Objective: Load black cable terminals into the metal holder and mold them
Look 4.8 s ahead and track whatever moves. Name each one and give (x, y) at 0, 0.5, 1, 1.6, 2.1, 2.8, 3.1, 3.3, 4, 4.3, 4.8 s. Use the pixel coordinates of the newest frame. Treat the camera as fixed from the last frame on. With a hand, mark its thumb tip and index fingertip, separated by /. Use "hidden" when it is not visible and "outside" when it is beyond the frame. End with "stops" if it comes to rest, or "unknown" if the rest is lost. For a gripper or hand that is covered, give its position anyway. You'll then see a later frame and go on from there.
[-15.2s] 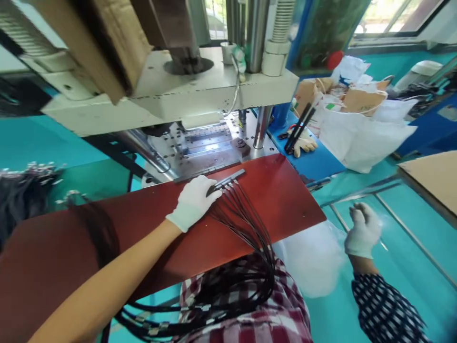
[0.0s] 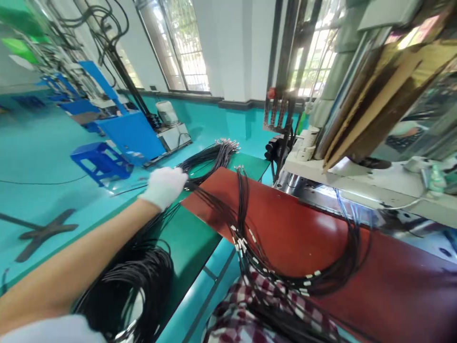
bunch of black cables with metal terminals: (246, 262) (256, 275) (277, 295) outside (334, 337) (321, 308) (307, 310) (299, 308) (306, 304) (303, 302) (300, 301)
left hand: (179, 182)/(179, 186) (238, 181)/(244, 185) (256, 190)/(263, 187) outside/(370, 342) (327, 218)/(321, 212) (349, 230)/(339, 249) (343, 226)/(337, 247) (347, 227)/(339, 244) (345, 228)/(338, 245) (344, 228)/(334, 246) (347, 240)/(330, 244)

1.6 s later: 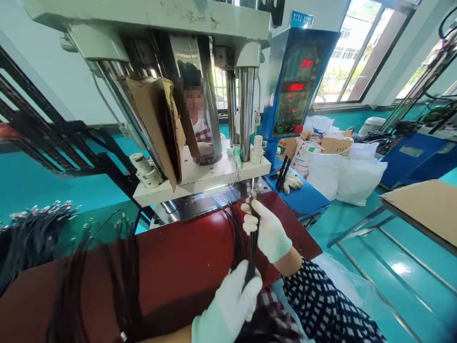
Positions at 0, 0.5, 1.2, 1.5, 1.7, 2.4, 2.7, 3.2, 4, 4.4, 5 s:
slotted metal holder bar: hidden hidden (211, 233) (209, 231) (208, 231) (206, 232) (207, 233) (215, 224) (203, 235) stops
bunch of black cables with metal terminals: (246, 300) (234, 321) (200, 329) (200, 340) outside (195, 339) (193, 340) (191, 342) (191, 337) (191, 332) (188, 338)
left hand: (258, 277)/(254, 286) (211, 214)/(207, 212) (211, 221)/(214, 241) (209, 220)/(214, 240) (208, 220)/(214, 237) (207, 223)/(212, 239) (207, 223)/(211, 242) (213, 230)/(208, 242) (207, 221)/(205, 242) (207, 223)/(205, 243) (206, 226)/(208, 245)
right hand: (252, 202)/(251, 204) (235, 225)/(230, 229) (216, 234)/(217, 246) (209, 259)/(216, 266) (208, 262)/(216, 269) (217, 238)/(218, 249) (208, 251)/(214, 261) (209, 257)/(218, 263) (221, 253)/(224, 257) (231, 255)/(221, 260) (209, 253)/(212, 257)

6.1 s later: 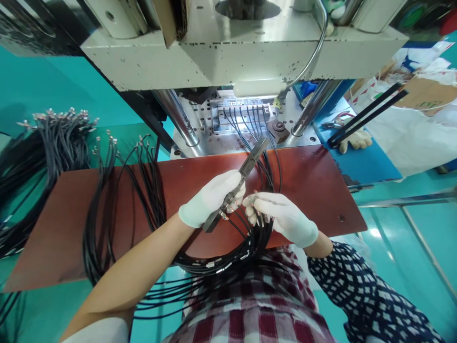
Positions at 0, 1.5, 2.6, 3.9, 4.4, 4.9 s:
bunch of black cables with metal terminals: (221, 283) (222, 283) (222, 282) (226, 286) (231, 294) (238, 296)
left hand: (241, 174)/(240, 193) (241, 176)/(242, 192) (250, 186)/(238, 195) (249, 185)/(245, 198) (249, 183)/(249, 192) (250, 191)/(242, 201)
right hand: (252, 202)/(245, 208) (263, 200)/(261, 207) (251, 189)/(255, 196) (297, 189)/(280, 189) (277, 220)/(282, 219) (339, 215)/(319, 215)

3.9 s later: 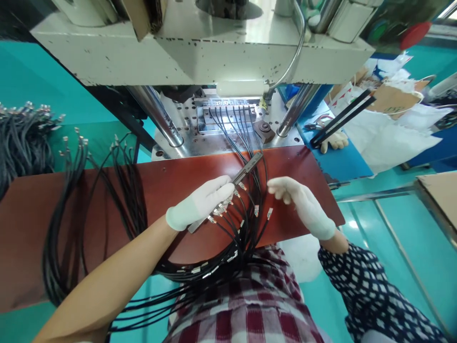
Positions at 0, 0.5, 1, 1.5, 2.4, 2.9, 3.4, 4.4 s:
slotted metal holder bar: (228, 191) (228, 189) (228, 192) (229, 201) (223, 194) (224, 191) (218, 196) (219, 196)
bunch of black cables with metal terminals: (211, 291) (217, 298) (223, 299) (218, 297) (211, 283) (213, 280) (209, 282) (207, 281)
left hand: (235, 186)/(231, 199) (234, 183)/(235, 193) (236, 192)/(228, 202) (237, 199)/(230, 208) (230, 191)/(227, 202) (232, 194)/(223, 203) (225, 190)/(222, 203) (229, 195)/(219, 205)
right hand: (281, 188)/(266, 188) (263, 219)/(267, 218) (317, 212)/(301, 213) (283, 184)/(274, 189) (245, 186)/(248, 198) (243, 185)/(246, 195) (252, 183)/(250, 194) (252, 184)/(253, 194)

